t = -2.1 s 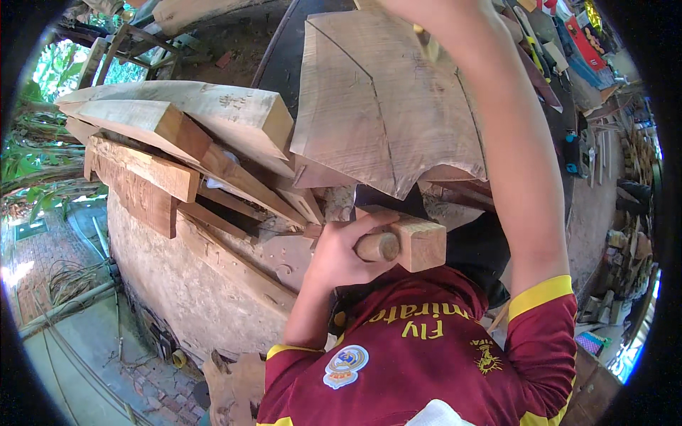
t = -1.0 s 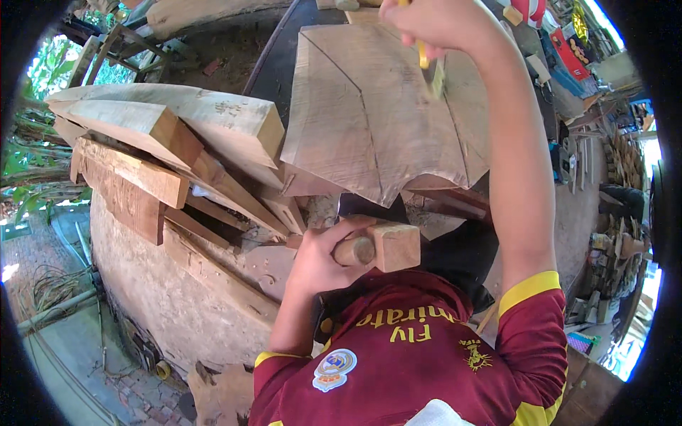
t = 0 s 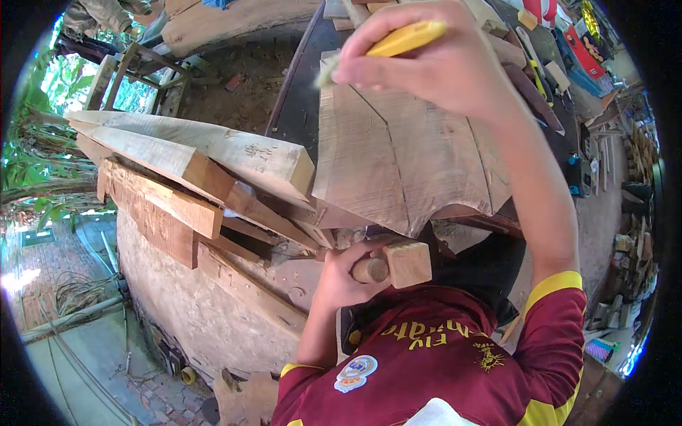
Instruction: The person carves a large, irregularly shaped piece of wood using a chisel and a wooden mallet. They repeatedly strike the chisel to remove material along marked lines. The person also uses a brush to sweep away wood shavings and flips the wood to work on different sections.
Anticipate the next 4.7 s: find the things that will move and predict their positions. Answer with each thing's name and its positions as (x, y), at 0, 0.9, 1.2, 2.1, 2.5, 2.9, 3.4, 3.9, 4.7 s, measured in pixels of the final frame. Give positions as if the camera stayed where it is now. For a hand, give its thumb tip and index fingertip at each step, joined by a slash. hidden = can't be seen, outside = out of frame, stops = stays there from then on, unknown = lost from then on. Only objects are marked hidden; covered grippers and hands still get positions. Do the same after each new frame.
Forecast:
yellow-handled paintbrush: (378, 53) (370, 51) (385, 123) (380, 36) (346, 30) (442, 79) (535, 163) (543, 188) (554, 203)
wooden-handled chisel: (367, 269) (374, 265) (369, 264) (371, 271) (371, 273) (370, 274) (375, 269) (400, 259) (423, 267)
wooden block mallet: (406, 262) (415, 261) (410, 260) (412, 269) (412, 271) (411, 272) (413, 270) (431, 256) (421, 256)
left hand: (388, 272)/(384, 243) (395, 276)/(392, 242) (391, 275)/(388, 241) (392, 281)/(393, 247) (393, 282)/(392, 248) (391, 281)/(392, 248) (392, 281)/(396, 246) (416, 271)/(419, 239) (426, 271)/(440, 248)
right hand: (353, 64)/(350, 67) (362, 70)/(362, 74) (365, 125)/(385, 119) outside/(389, 9) outside/(371, 12) (404, 11)/(435, 40) (572, 177)/(551, 163) (579, 217)/(560, 189) (555, 223)/(563, 222)

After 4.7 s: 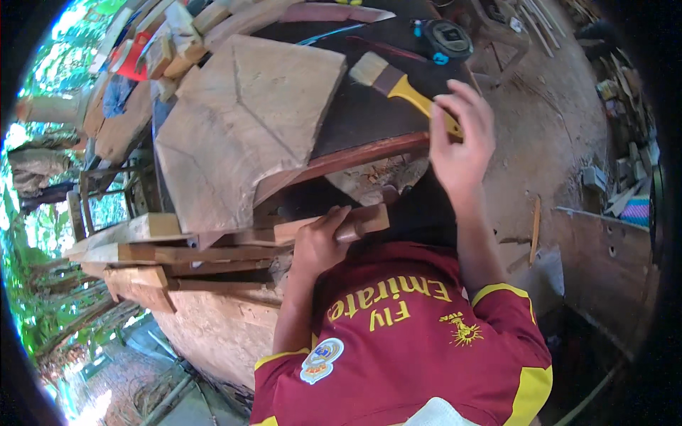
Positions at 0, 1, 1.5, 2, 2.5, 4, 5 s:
yellow-handled paintbrush: (405, 92) (356, 91) stops
wooden-handled chisel: (341, 233) (371, 228) (303, 219) (254, 127) (238, 89) (235, 88) (243, 90)
wooden block mallet: (332, 225) (322, 216) (329, 208) (368, 200) (464, 98) outside outside
left hand: (348, 235)/(346, 208) (373, 230)/(367, 217) (374, 234)/(346, 229) (290, 113)/(275, 101) (266, 57)/(253, 59) (261, 57)/(248, 57) (272, 63)/(261, 61)
right hand: (437, 110)/(442, 101) (382, 227)/(365, 205) (396, 224)/(373, 198) (408, 236)/(396, 196) (454, 200)/(438, 138) (370, 56)/(394, 3) (394, 73)/(411, 21)

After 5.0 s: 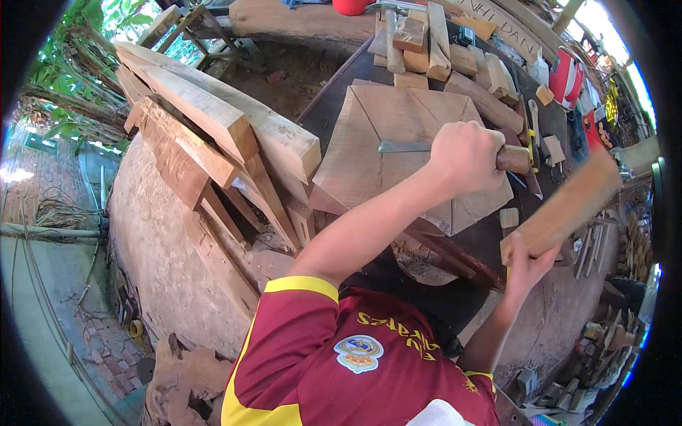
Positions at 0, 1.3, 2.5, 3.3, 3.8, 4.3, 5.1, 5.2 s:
wooden-handled chisel: (458, 152) (454, 169) (318, 191) (366, 244) (363, 245) (364, 244) (327, 212) (328, 211)
wooden block mallet: (563, 210) (529, 252) (518, 249) (518, 241) (532, 194) (512, 116) (516, 138) (516, 138)
left hand: (492, 167)/(486, 156) (483, 187)/(480, 178) (347, 192)/(321, 175) (375, 247)/(383, 207) (369, 249)/(385, 209) (369, 246)/(385, 210) (352, 222)/(327, 175) (352, 222)/(327, 175)
right hand: (518, 234)/(550, 219) (487, 283)/(516, 265) (476, 281)/(503, 266) (492, 273)/(511, 254) (510, 237)/(542, 210) (523, 162)/(533, 124) (494, 208)/(490, 170) (493, 205)/(489, 167)

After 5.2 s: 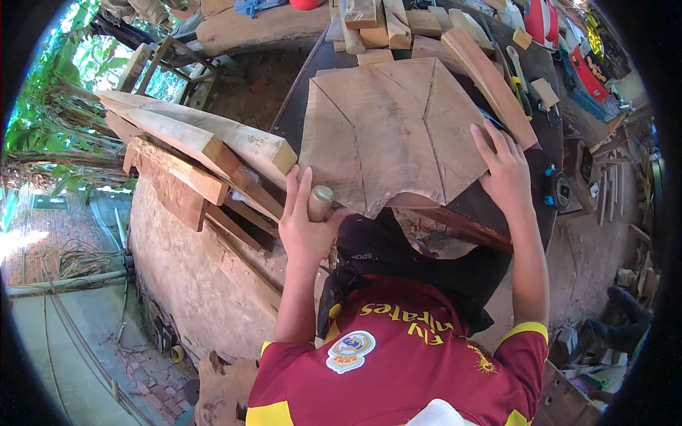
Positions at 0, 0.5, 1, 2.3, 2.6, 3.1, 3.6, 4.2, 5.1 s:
wooden-handled chisel: (319, 206) (316, 220) (309, 231) (341, 236) (343, 257) (343, 259) (346, 284) (346, 270) (457, 273)
large irregular wood slab: (391, 134) (401, 146) (403, 164) (406, 173) (406, 175) (405, 176) (408, 178) (398, 157) (393, 159)
left hand: (346, 211)/(309, 170) (349, 227)/(315, 187) (311, 225)/(306, 199) (358, 229)/(350, 202) (349, 254)/(352, 221) (341, 261)/(354, 229) (351, 283)/(378, 257) (359, 270)/(376, 238) (486, 307)/(501, 286)
right hand: (492, 164)/(476, 126) (489, 188)/(483, 146) (490, 214)/(491, 179) (468, 108)/(488, 128) (471, 118)/(488, 118) (465, 234)/(488, 208) (461, 250)/(484, 228) (439, 233)/(458, 213) (458, 231)/(462, 212)

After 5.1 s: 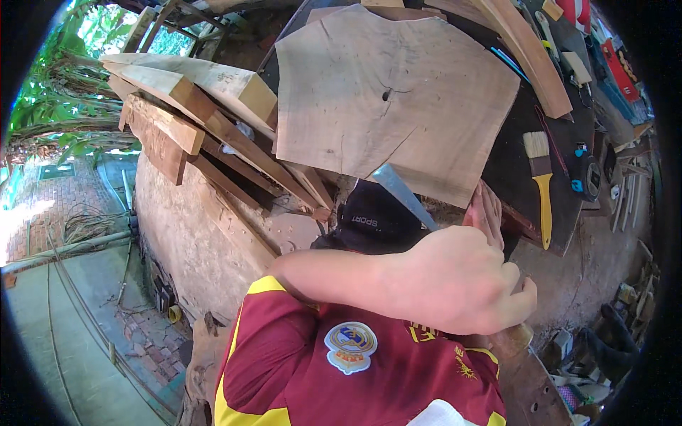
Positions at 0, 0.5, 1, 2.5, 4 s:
wooden-handled chisel: (464, 256) (459, 252) (460, 251) (475, 239) (475, 223)
wooden block mallet: (530, 53) (530, 53) (530, 53) (595, 287) (539, 362)
left hand: (494, 307)/(516, 282) (500, 309)/(519, 288) (493, 314)/(506, 286) (490, 294)/(493, 276) (497, 270)/(501, 252)
right hand: (470, 203)/(477, 180) (467, 203)/(477, 182) (479, 210)/(492, 192) (556, 291)/(586, 247) (497, 348)/(549, 328)

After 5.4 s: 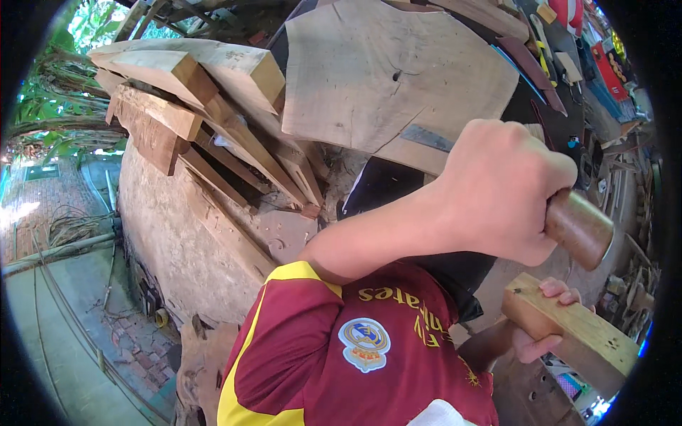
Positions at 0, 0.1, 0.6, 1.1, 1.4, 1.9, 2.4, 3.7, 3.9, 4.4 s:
wooden-handled chisel: (506, 181) (508, 173) (515, 163) (516, 163) (510, 160) (520, 139) (515, 148) (506, 161) (506, 166) (472, 203)
wooden block mallet: (570, 330) (573, 329) (587, 329) (592, 326) (607, 332) (609, 280) (621, 345) (585, 262) (592, 347) (527, 252)
left hand: (533, 219)/(531, 199) (537, 212)/(536, 192) (548, 208)/(548, 182) (546, 210)/(547, 183) (541, 203)/(537, 174) (558, 183)/(542, 151) (553, 193)/(543, 165) (537, 204)/(538, 186) (533, 207)/(535, 189) (483, 247)/(486, 237)
right hand: (555, 347)/(589, 301) (559, 349)/(593, 300) (576, 355)/(611, 305) (586, 356)/(618, 301) (610, 367)/(638, 315) (603, 302)/(622, 258) unknown

